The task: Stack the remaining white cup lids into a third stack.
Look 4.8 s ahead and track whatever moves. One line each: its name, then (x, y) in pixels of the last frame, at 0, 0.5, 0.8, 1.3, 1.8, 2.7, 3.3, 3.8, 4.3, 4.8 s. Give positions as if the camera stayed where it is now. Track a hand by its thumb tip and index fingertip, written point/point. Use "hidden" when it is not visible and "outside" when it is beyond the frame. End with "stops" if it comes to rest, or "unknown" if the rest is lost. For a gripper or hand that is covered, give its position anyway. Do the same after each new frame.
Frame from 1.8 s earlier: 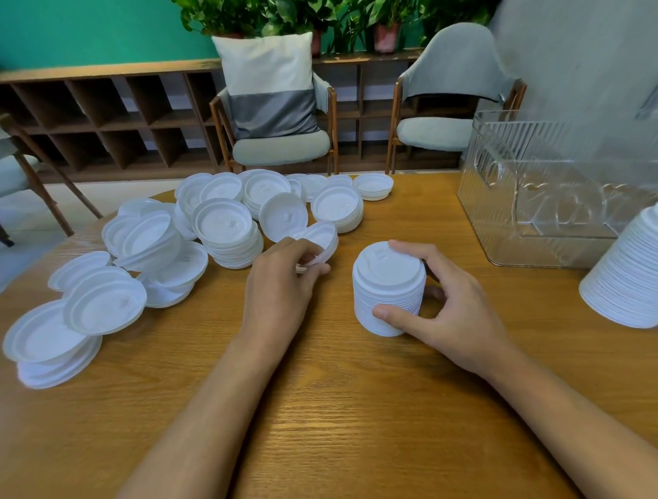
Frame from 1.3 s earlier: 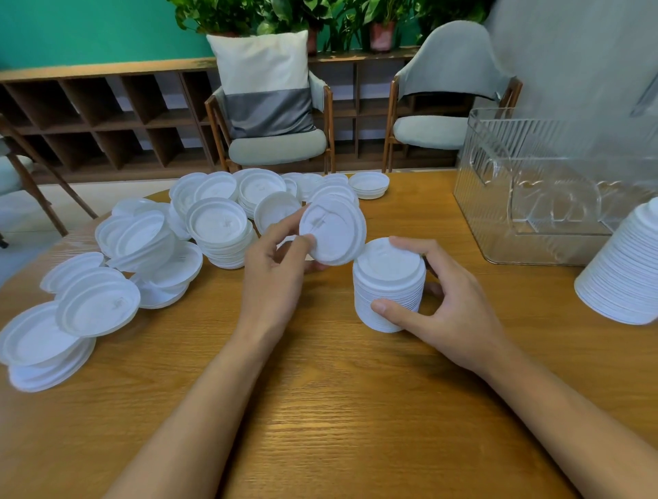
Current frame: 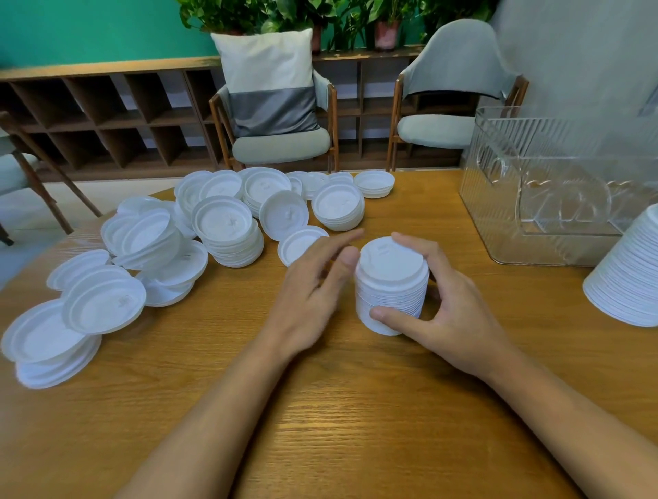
stack of white cup lids: (392, 286) (395, 283) (395, 282) (397, 284) (394, 292) (390, 286) (390, 287) (399, 281) (404, 279) (406, 277)
white cup lid: (392, 260) (396, 257) (396, 258) (397, 258) (406, 268) hidden hidden hidden hidden hidden
white cup lid: (303, 245) (310, 246) (313, 244) (338, 228) (372, 246) (390, 260) (390, 263) (399, 255) (404, 252) (407, 250)
white cup lid: hidden hidden hidden (310, 255) (310, 255) (310, 255) (310, 255) (313, 256) (329, 250) (345, 229)
left hand: (359, 250)/(365, 233) (311, 270)/(319, 254) (325, 271)/(312, 263) (316, 220)/(318, 207) (343, 233)/(355, 239) (407, 276)/(387, 231) (417, 282)/(389, 238) (335, 272)/(319, 260) (338, 254)/(329, 248) (328, 234)/(324, 203)
right hand: (377, 317)/(392, 239) (382, 314)/(399, 234) (381, 313)/(399, 232) (387, 302)/(399, 234) (383, 305)/(409, 216) (379, 305)/(395, 234) (381, 315)/(396, 242) (385, 304)/(406, 233) (388, 299)/(411, 231) (390, 296)/(415, 230)

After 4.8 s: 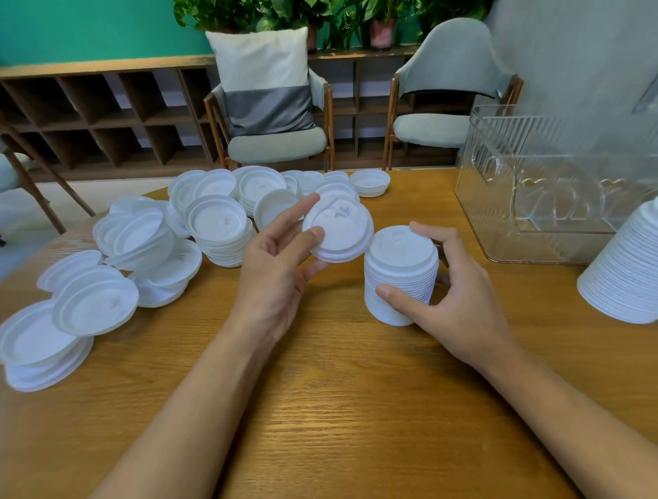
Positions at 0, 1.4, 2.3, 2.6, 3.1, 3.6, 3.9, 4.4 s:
stack of white cup lids: (401, 276) (386, 283) (408, 263) (408, 264) (406, 267) (401, 271) (392, 282) (388, 279)
white cup lid: (338, 227) (384, 258) (415, 230) (413, 229) (402, 237) (398, 240) (404, 253) hidden
white cup lid: (335, 193) (335, 193) (336, 197) (332, 217) (325, 242) (334, 216) (373, 235) (387, 248)
left hand: (323, 233)/(319, 201) (403, 274)/(368, 239) (335, 231)/(334, 212) (331, 248)/(331, 243) (328, 273)/(321, 269) (317, 224)/(306, 200) (345, 236)/(347, 226) (390, 264)/(374, 224)
right hand: (385, 295)/(410, 229) (375, 310)/(390, 229) (387, 281)/(415, 215) (387, 282)/(414, 214) (387, 284)/(412, 216) (392, 278)/(408, 218) (379, 288)/(409, 206) (378, 293)/(396, 222)

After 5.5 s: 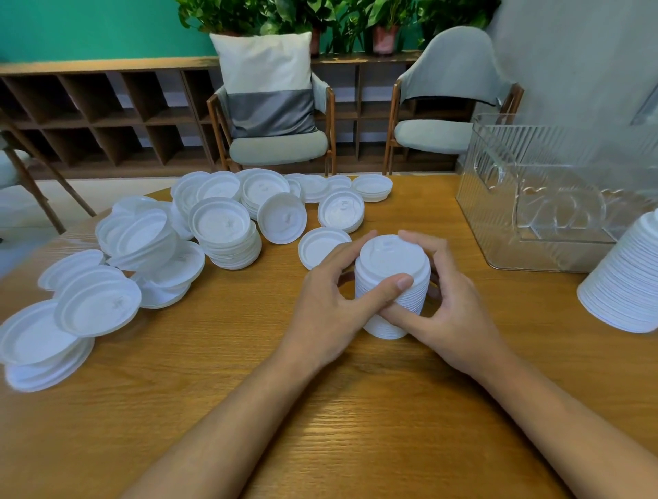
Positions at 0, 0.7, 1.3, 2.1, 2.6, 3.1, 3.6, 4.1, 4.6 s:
white cup lid: (324, 248) (324, 247) (342, 227) (389, 256) (392, 261) (401, 256) (401, 256) (406, 256) (403, 261)
white cup lid: hidden hidden (319, 254) (319, 254) (319, 254) (321, 252) (332, 252) (343, 231) (358, 239)
left hand: (402, 279)/(377, 235) (325, 273)/(335, 258) (328, 231)/(324, 212) (391, 262)/(381, 233) (401, 276)/(383, 235) (330, 275)/(333, 254) (338, 275)/(330, 263) (315, 222)/(314, 218) (326, 226)/(325, 221)
right hand: (378, 308)/(399, 236) (388, 305)/(408, 232) (389, 291)/(412, 233) (384, 298)/(398, 229) (378, 311)/(393, 237) (384, 307)/(403, 234) (383, 305)/(402, 233) (391, 293)/(406, 232) (384, 303)/(410, 217)

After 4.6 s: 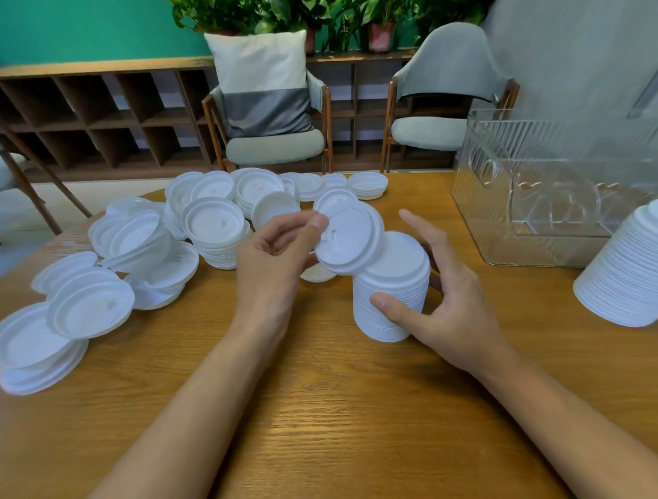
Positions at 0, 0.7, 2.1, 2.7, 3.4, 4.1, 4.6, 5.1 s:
white cup lid: (349, 237) (383, 256) (383, 262) (400, 250) (398, 250) hidden hidden hidden
white cup lid: (320, 271) (320, 271) (320, 271) (321, 258) (329, 222) (383, 242) (386, 253) (386, 255)
left hand: (319, 224)/(318, 219) (395, 275)/(377, 226) (395, 281)/(382, 230) (336, 277)/(323, 265) (328, 247)/(317, 231) (377, 258)/(367, 222) (383, 280)/(375, 220) (403, 275)/(376, 228)
right hand: (377, 300)/(402, 214) (368, 306)/(393, 223) (371, 311)/(390, 238) (381, 300)/(406, 228) (383, 294)/(405, 229) (384, 293)/(404, 214) (381, 298)/(400, 222) (378, 298)/(397, 223)

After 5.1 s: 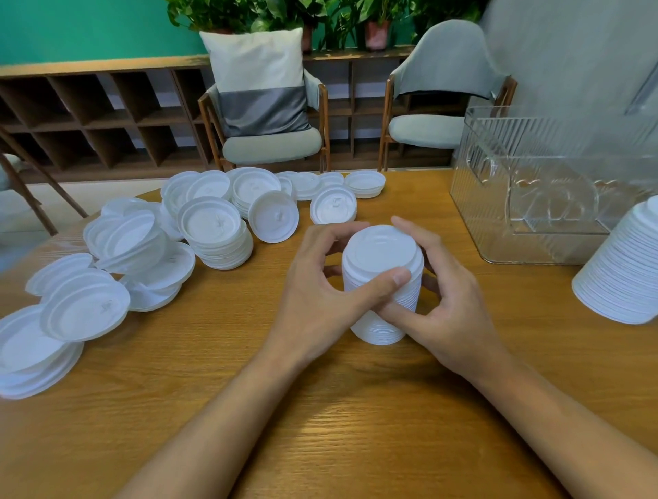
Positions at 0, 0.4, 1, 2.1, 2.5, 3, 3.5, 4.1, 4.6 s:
stack of white cup lids: (382, 286) (381, 288) (397, 273) (407, 265) (407, 265) (407, 267) (398, 276) (392, 278) (393, 279)
white cup lid: (382, 254) (381, 257) (398, 242) (411, 233) (410, 233) (409, 235) hidden hidden hidden
white cup lid: (333, 206) (333, 206) (333, 206) (322, 229) (334, 232) (341, 208) (398, 237) (394, 244) (393, 247)
left hand: (401, 274)/(373, 227) (397, 269)/(366, 235) (342, 241)/(346, 234) (325, 259)/(322, 253) (340, 248)/(329, 247) (317, 210)/(319, 194) (376, 232)/(381, 219) (408, 258)/(384, 218) (410, 264)/(380, 231)
right hand: (375, 298)/(394, 222) (374, 301)/(392, 224) (376, 294)/(404, 221) (388, 286)/(416, 215) (393, 277)/(415, 216) (399, 270)/(421, 208) (389, 278)/(412, 207) (382, 290)/(406, 212) (380, 297)/(400, 224)

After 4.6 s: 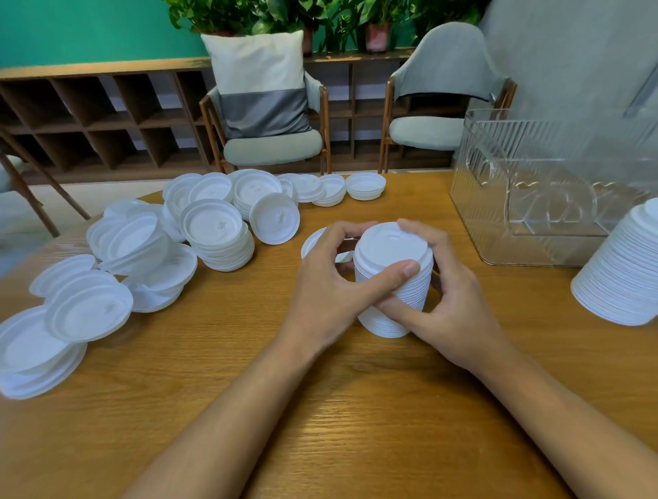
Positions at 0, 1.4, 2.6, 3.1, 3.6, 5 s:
stack of white cup lids: (393, 281) (407, 271) (395, 279) (396, 280) (403, 274) (396, 284)
white cup lid: (393, 249) (408, 239) hidden hidden hidden hidden
white cup lid: (323, 246) (342, 206) (395, 247) (398, 247) (406, 242) hidden
white cup lid: hidden (331, 249) (331, 249) (331, 249) (337, 248) (391, 242)
left hand: (409, 266)/(380, 233) (322, 223)/(329, 204) (415, 272)/(391, 226) (417, 273)/(395, 223) (341, 247)/(345, 245) (365, 228)/(373, 208)
right hand: (380, 298)/(400, 226) (398, 276)/(418, 213) (389, 290)/(403, 224) (383, 302)/(405, 227) (389, 293)/(412, 220) (387, 290)/(422, 200)

